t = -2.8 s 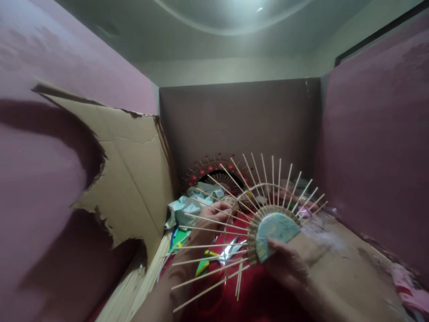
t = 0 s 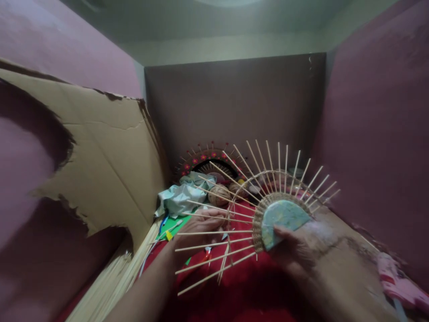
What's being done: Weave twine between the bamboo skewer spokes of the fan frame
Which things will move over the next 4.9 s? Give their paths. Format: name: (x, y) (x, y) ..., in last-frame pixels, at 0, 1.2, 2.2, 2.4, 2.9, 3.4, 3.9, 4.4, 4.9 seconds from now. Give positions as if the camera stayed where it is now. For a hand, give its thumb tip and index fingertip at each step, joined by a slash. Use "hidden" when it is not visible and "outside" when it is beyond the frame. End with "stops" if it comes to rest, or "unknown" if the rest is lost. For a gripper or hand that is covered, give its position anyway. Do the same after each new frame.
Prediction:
bamboo skewer fan frame: (269, 211) (264, 216) (279, 205) (283, 204) (284, 201) (285, 202) (280, 205) stops
brown twine strand: (230, 210) (228, 215) (221, 207) (220, 205) (219, 205) (221, 206) (229, 219) (232, 221) (234, 217)
left hand: (227, 222)/(231, 220) (230, 222)/(231, 219) (206, 212)/(211, 217) (204, 209)/(208, 215) (205, 211)/(204, 213) (201, 217)/(208, 212) (227, 235)/(226, 241) (231, 240)/(229, 246) (227, 232)/(232, 223)
right hand: (273, 227)/(275, 215) (268, 231)/(267, 222) (274, 223)/(273, 213) (275, 220)/(274, 208) (273, 220)/(271, 210) (274, 220)/(275, 211) (274, 223)/(273, 213) (275, 223)/(275, 212) (276, 222)/(277, 214)

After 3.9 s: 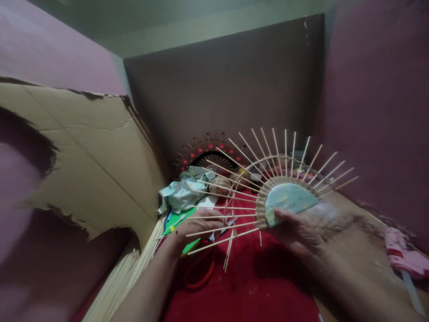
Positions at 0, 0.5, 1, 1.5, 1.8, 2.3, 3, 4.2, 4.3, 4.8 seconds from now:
bamboo skewer fan frame: (279, 191) (278, 190) (279, 190) (282, 189) (285, 187) (292, 183) (293, 182) (279, 190) stops
brown twine strand: (229, 209) (232, 211) (233, 207) (233, 211) (231, 205) (220, 205) (218, 200) (230, 219) (230, 218) (231, 214)
left hand: (227, 225)/(227, 231) (231, 230)/(230, 236) (226, 222)/(231, 213) (233, 222)/(235, 221) (221, 219)/(225, 219) (202, 206)/(205, 212) (205, 218)/(209, 209) (234, 248)/(238, 249) (234, 249)/(239, 249) (229, 232)/(236, 219)
right hand: (274, 209)/(273, 199) (275, 210)/(275, 198) (276, 208)/(277, 200) (276, 207)/(280, 201) (278, 204)/(280, 197) (280, 201)/(281, 190) (275, 203)/(277, 195) (272, 210)/(272, 201) (273, 211)/(273, 202) (274, 208)/(273, 198)

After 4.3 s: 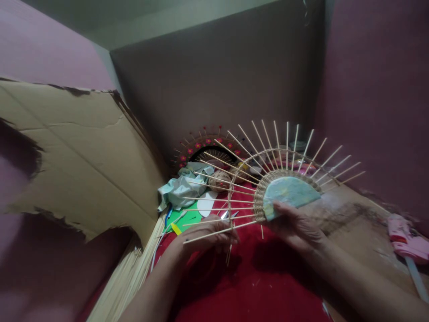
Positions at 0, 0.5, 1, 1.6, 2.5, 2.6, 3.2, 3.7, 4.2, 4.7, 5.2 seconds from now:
bamboo skewer fan frame: (279, 182) (278, 181) (278, 181) (283, 179) (286, 177) (287, 176) (297, 172) (297, 171) (286, 176) (272, 185) (276, 184)
brown twine strand: (230, 213) (231, 208) (231, 209) (231, 214) (233, 213) (233, 213) (224, 204) (219, 201) (227, 205) (228, 207) (233, 207)
left hand: (235, 243)/(240, 242) (229, 227)/(237, 213) (233, 226)/(240, 225) (235, 230)/(241, 236) (234, 235)/(237, 245) (236, 235)/(239, 244) (218, 207)/(218, 210) (213, 200)/(210, 204) (219, 211)/(218, 217) (238, 215)/(234, 219) (233, 222)/(236, 207)
right hand: (274, 203)/(274, 194) (275, 200)/(273, 190) (275, 201)/(279, 195) (275, 199)/(277, 194) (276, 195)/(278, 188) (276, 195)/(278, 189) (276, 193)/(278, 189) (278, 192)/(280, 188) (278, 196)/(281, 191) (272, 205)/(273, 198) (274, 200)/(276, 193)

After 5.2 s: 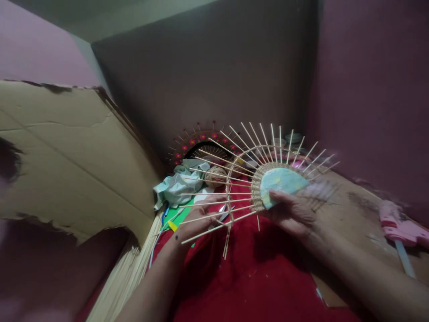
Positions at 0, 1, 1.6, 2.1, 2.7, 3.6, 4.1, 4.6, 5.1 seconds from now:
bamboo skewer fan frame: (269, 177) (268, 179) (268, 183) (267, 182) (271, 190) (272, 192) (272, 192) (273, 192) (275, 190)
brown twine strand: (228, 202) (228, 207) (230, 207) (230, 206) (236, 213) (231, 209) (232, 211) (220, 210) (215, 216)
left hand: (228, 217)/(231, 202) (231, 212)/(227, 219) (232, 207)/(231, 207) (235, 210)/(233, 211) (241, 220)/(240, 214) (226, 213)/(223, 214) (230, 209)/(227, 211) (203, 220)/(203, 216) (195, 217)/(192, 214)
right hand: (268, 193)/(270, 186) (266, 196)/(269, 189) (266, 199)/(266, 191) (264, 200)/(263, 191) (251, 216)/(250, 212) (249, 223)/(248, 219) (250, 224)/(249, 220) (250, 222)/(250, 219) (251, 220)/(253, 217)

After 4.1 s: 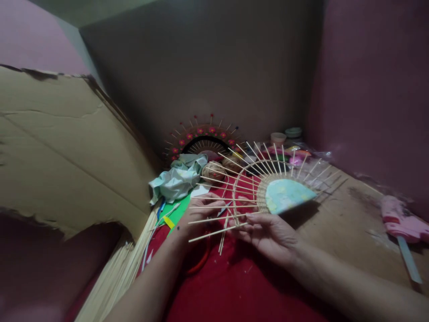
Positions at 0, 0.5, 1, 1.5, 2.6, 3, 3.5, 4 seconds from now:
bamboo skewer fan frame: (270, 186) (271, 186) (273, 184) (273, 185) (274, 179) (279, 172) (280, 170) hidden
brown twine strand: (228, 206) (216, 206) (210, 211) (211, 206) (224, 192) (228, 178) (226, 148) (221, 121)
left hand: (226, 204)/(224, 206) (198, 216)/(197, 211) (189, 212)/(186, 209) (191, 201)/(189, 200) (220, 196)/(220, 195) (215, 162)/(216, 167) (221, 118)/(219, 112) (213, 75)/(209, 69)
right hand: (246, 219)/(245, 215) (246, 217)/(246, 215) (247, 215)/(249, 212) (248, 216)/(248, 213) (253, 223)/(252, 217) (257, 212)/(256, 205) (262, 205)/(266, 199) unknown

